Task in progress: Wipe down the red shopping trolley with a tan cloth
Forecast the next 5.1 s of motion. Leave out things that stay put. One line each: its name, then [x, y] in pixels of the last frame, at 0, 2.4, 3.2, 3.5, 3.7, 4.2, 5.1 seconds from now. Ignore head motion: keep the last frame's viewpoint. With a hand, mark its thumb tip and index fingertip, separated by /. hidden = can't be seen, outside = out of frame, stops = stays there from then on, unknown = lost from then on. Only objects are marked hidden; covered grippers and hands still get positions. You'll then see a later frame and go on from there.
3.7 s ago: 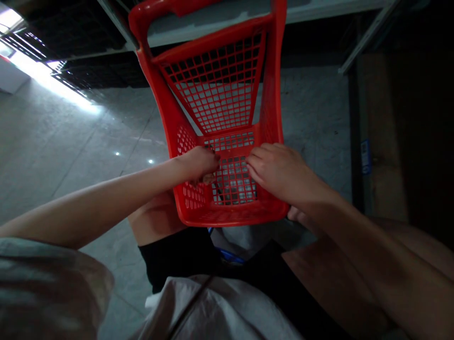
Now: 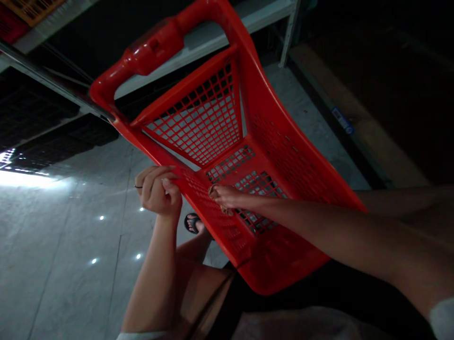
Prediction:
red shopping trolley: [227, 161] [209, 180] [190, 180] [187, 180] [193, 184] [196, 178] [208, 177]
tan cloth: [220, 200] [170, 186] [142, 121] [168, 87] [113, 133] [191, 61] [225, 83]
left hand: [164, 181]/[177, 180] [129, 196]/[153, 196] [138, 166]/[146, 167] [133, 168]/[147, 173] [135, 171]/[149, 174] [127, 161]/[144, 165] [141, 136]/[147, 118]
right hand: [205, 199]/[206, 196] [158, 187]/[154, 187] [154, 110]/[148, 107] [178, 94]/[167, 93] [122, 145]/[116, 141] [199, 66]/[198, 72] [242, 108]/[231, 108]

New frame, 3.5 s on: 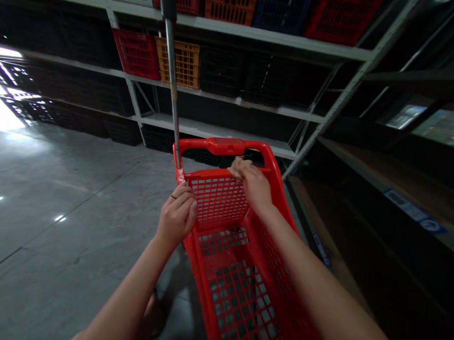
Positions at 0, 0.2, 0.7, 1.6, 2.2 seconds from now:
red shopping trolley: [231, 241] [232, 247] [237, 243] [239, 245] [235, 240]
tan cloth: [239, 167] [190, 169] [256, 162] [269, 184] [243, 212]
left hand: [194, 204]/[199, 213] [194, 207]/[198, 214] [197, 198]/[197, 204] [209, 184]/[218, 175] [215, 187]/[219, 175]
right hand: [243, 175]/[235, 168] [189, 180]/[185, 173] [260, 168]/[255, 168] [274, 205]/[265, 199] [251, 212]/[247, 208]

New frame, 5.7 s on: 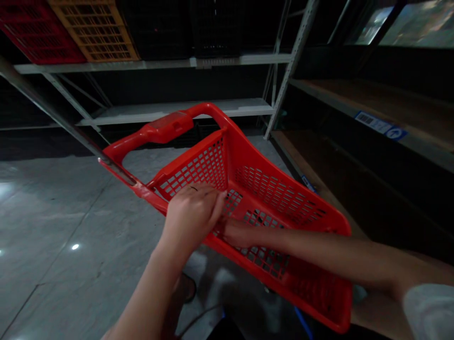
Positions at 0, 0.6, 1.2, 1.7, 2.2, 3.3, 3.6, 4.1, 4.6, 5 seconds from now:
red shopping trolley: [240, 208] [227, 207] [237, 208] [232, 203] [237, 210] [243, 204] [263, 218] [240, 221] [224, 286] [215, 226]
tan cloth: hidden [179, 158] [203, 174] [215, 158] [221, 153] hidden [225, 224] [143, 84] [300, 245] [266, 265]
left hand: [223, 196]/[220, 201] [171, 180]/[176, 169] [164, 192]/[176, 181] [173, 186]/[184, 188] [169, 199]/[181, 201] [232, 204]/[227, 199] [248, 276]/[250, 263] [188, 232]/[187, 235] [266, 261]/[270, 213] [163, 214]/[164, 215]

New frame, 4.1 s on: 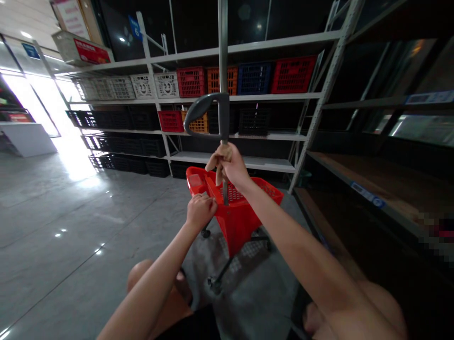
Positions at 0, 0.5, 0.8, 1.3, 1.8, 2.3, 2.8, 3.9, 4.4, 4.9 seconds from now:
red shopping trolley: [234, 206] [222, 204] [224, 207] [231, 205] [232, 200] [232, 198] [233, 196] [238, 200] [248, 204] [257, 205]
tan cloth: [219, 161] [252, 215] [236, 212] [255, 208] [273, 194] [238, 198] [259, 194] [268, 209] [264, 244] [292, 212]
left hand: [214, 200]/[212, 206] [233, 199]/[238, 191] [209, 191]/[206, 197] [221, 195]/[216, 199] [228, 190]/[222, 198] [230, 195]/[230, 196] [237, 198]/[231, 208] [251, 206]/[249, 208] [263, 209]/[256, 213] [261, 211]/[260, 213]
right hand: [221, 162]/[221, 145] [253, 221]/[253, 201] [230, 215]/[228, 196] [255, 212]/[255, 201] [274, 184]/[271, 184] [236, 197]/[236, 187] [259, 185]/[253, 183] [259, 210]/[255, 198] [269, 248]/[265, 240] [290, 216]/[292, 209]

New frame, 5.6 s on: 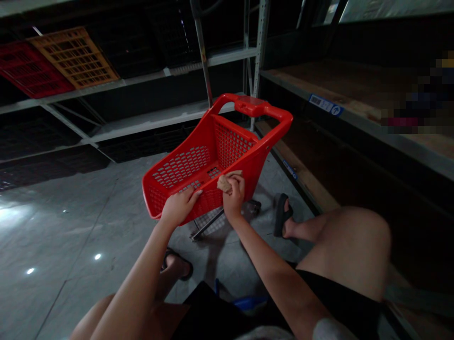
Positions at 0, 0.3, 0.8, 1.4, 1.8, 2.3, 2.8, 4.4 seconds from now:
red shopping trolley: [211, 165] [212, 164] [214, 166] [217, 165] [217, 163] [217, 164] [217, 167] [220, 161]
tan cloth: [227, 181] [221, 199] [221, 207] [213, 209] [206, 210] [204, 228] [213, 223] [262, 185]
left hand: [199, 191]/[194, 196] [207, 188]/[203, 194] [199, 204]/[199, 213] [193, 205]/[192, 211] [194, 204]/[192, 210] [194, 203]/[193, 212] [192, 205]/[193, 217] [214, 187]/[214, 187]
right hand: [226, 187]/[223, 181] [217, 199]/[220, 194] [219, 211]/[220, 205] [210, 217]/[209, 211] [203, 213]/[203, 205] [198, 226]/[200, 223] [213, 225]/[211, 219] [258, 178]/[259, 178]

